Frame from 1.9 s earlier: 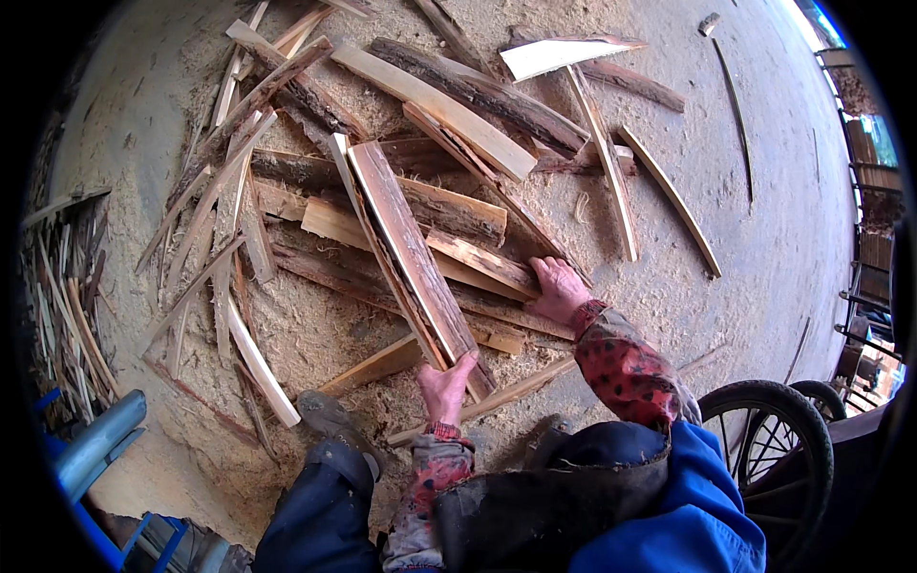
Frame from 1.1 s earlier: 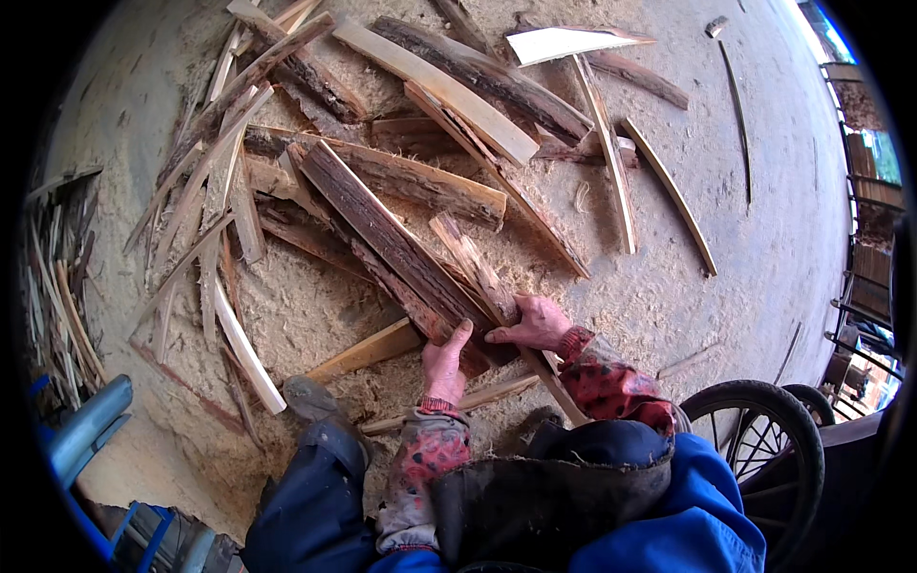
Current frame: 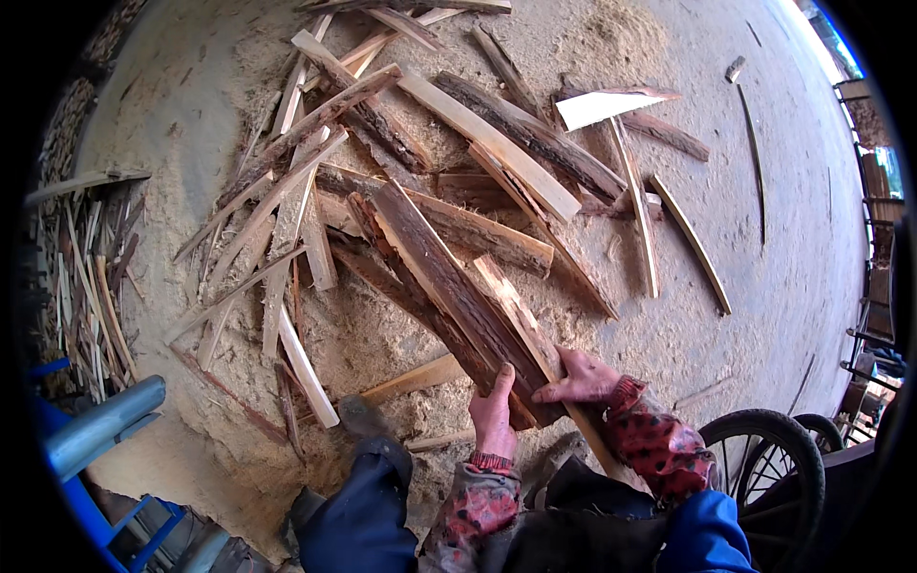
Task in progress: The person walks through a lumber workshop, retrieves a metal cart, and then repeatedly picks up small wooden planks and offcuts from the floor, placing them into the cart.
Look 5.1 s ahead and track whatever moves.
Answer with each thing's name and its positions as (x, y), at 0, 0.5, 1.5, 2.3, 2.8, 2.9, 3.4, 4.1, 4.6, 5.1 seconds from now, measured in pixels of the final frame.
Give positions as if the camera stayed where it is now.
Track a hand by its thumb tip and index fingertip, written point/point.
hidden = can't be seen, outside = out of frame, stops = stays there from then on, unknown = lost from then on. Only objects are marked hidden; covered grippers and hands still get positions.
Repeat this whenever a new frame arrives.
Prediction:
bundle of bark-edged offcuts: (461, 308) (500, 353) (518, 491) hidden hidden hidden hidden hidden hidden hidden
left hand: (506, 367)/(498, 363) (512, 394)/(525, 397) (530, 541)/(522, 535) unknown
right hand: (536, 399)/(548, 364) (571, 442)/(592, 396) (533, 483)/(531, 470) unknown

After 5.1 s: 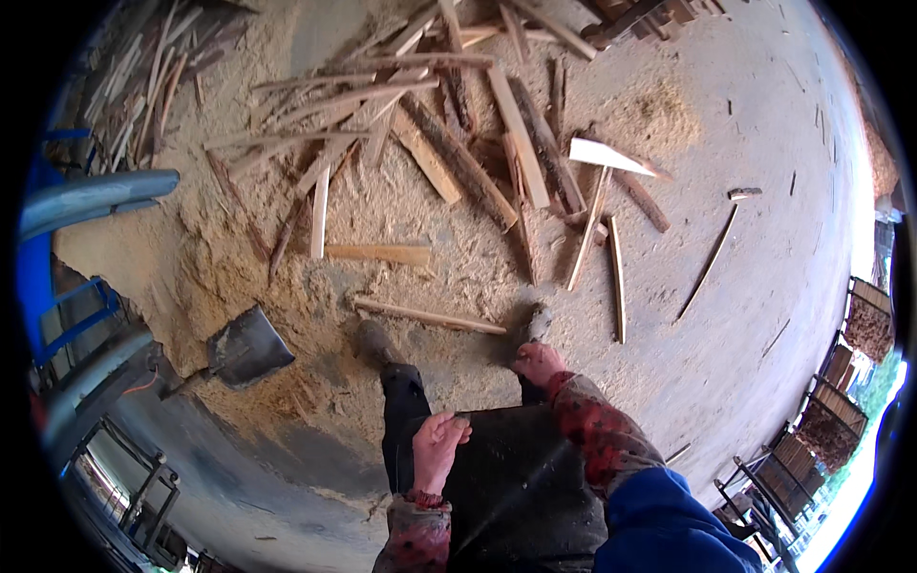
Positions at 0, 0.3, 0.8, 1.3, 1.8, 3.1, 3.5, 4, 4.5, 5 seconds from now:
narrow bark-edged stick: (430, 317) (430, 317) (404, 310) (379, 311) (309, 325) (313, 284) (305, 294) (320, 293) hidden hidden
pale flat plank: (319, 208) (319, 208) (319, 208) (319, 208) (319, 208) (301, 293) (298, 292) (312, 293) (345, 275) (366, 248)
orange tapered plank: (377, 254) (377, 254) (377, 254) (377, 254) (377, 254) (377, 254) (355, 245) (377, 271) (363, 300) (370, 282)
left hand: (456, 421)/(453, 413) (436, 362)/(433, 355) (396, 336)/(398, 330) (353, 324)/(355, 326) (323, 320)/(331, 319) (331, 304)/(338, 309) (329, 305)/(331, 306) (336, 303)/(343, 309) (359, 293)/(357, 293) (376, 281)/(367, 276)
right hand: (513, 362)/(518, 353) (470, 337)/(475, 327) (451, 322)/(450, 316) (425, 330)/(428, 322) (354, 323)/(359, 315) (372, 366)/(376, 359) (390, 257)/(388, 236) (393, 302)/(407, 298) (389, 324)/(405, 329) (527, 239)/(537, 232)

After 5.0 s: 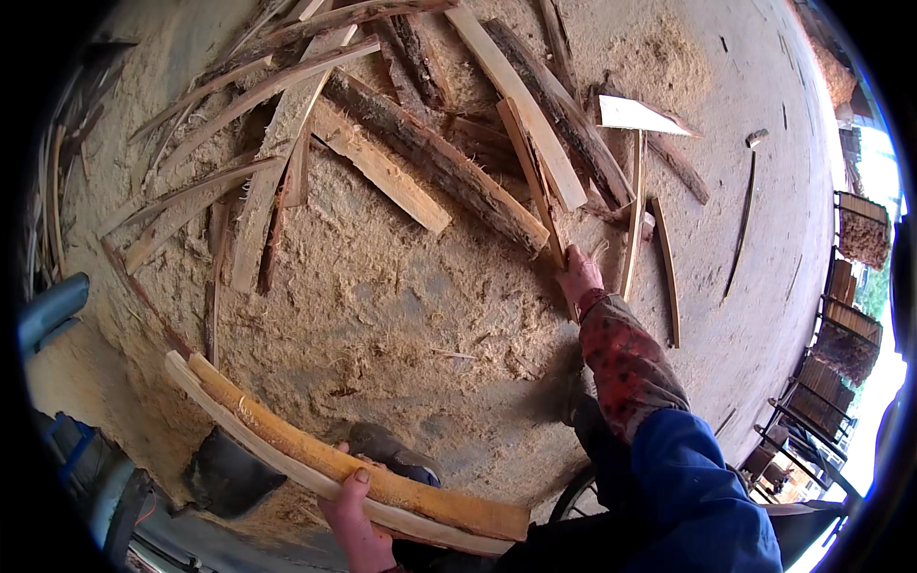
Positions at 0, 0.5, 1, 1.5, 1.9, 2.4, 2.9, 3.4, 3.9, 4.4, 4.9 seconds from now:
pale flat plank: (315, 480) (331, 469) (329, 468) (343, 446) (327, 449) (320, 464) (398, 502) outside hidden hidden hidden
orange tapered plank: (351, 470) (356, 457) (353, 455) (366, 434) (356, 433) (353, 448) (434, 489) (474, 566) outside hidden hidden
bundle of bark slabs and planks: (437, 160) (415, 141) (511, 141) (521, 112) (503, 100) (495, 114) (503, 283) (538, 336) (491, 464) (718, 516) (845, 457)
left hand: (361, 474)/(342, 448) (375, 458)/(356, 435) (368, 455)/(370, 442) (391, 438)/(389, 425) (405, 451)/(382, 431) (401, 483)/(388, 468) (436, 496)/(420, 481) outside/(483, 572) unknown
right hand: (556, 273)/(566, 258) (480, 221)/(494, 165) (583, 226)/(595, 180) (579, 189)/(595, 159) (551, 163)/(562, 151) (529, 211)/(544, 180) (563, 428)/(558, 394) (685, 556)/(674, 502) unknown

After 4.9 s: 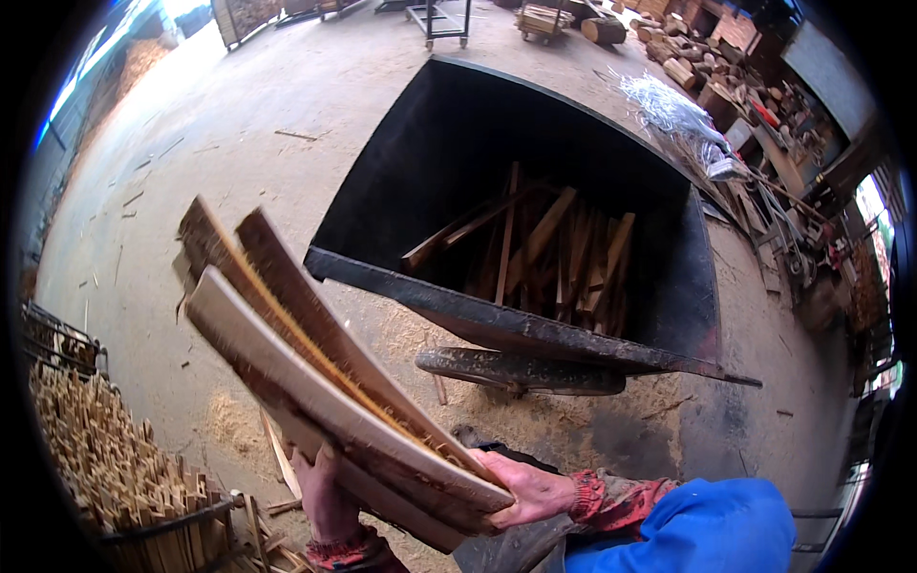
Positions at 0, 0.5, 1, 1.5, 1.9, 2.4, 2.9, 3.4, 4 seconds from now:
bundle of bark slabs and planks: (330, 387) (559, 216) (559, 216) hidden hidden hidden hidden hidden hidden
white pointed plank: (279, 458) (279, 458) (279, 458) (279, 458) (279, 458) (279, 458) (293, 457) (306, 500) (312, 493)
slim pale wood strip: (358, 415) (358, 415) (358, 415) (358, 415) (358, 415) (358, 415) (355, 422) (323, 440) (308, 471)
left hand: (327, 443)/(320, 424) (475, 231)/(464, 224) (395, 544)/(402, 543) outside/(364, 572) (332, 544)/(337, 543) (321, 496)/(320, 500) (310, 478)/(295, 480) (321, 495)/(324, 509) (322, 491)/(326, 497)
right hand: (487, 517)/(463, 453) (626, 284)/(635, 260) (484, 356)/(479, 327) (382, 456)/(381, 441) (348, 427)/(351, 416) (357, 412)/(353, 401) (369, 409)/(358, 403) (342, 429)/(337, 428) (329, 466)/(323, 460)

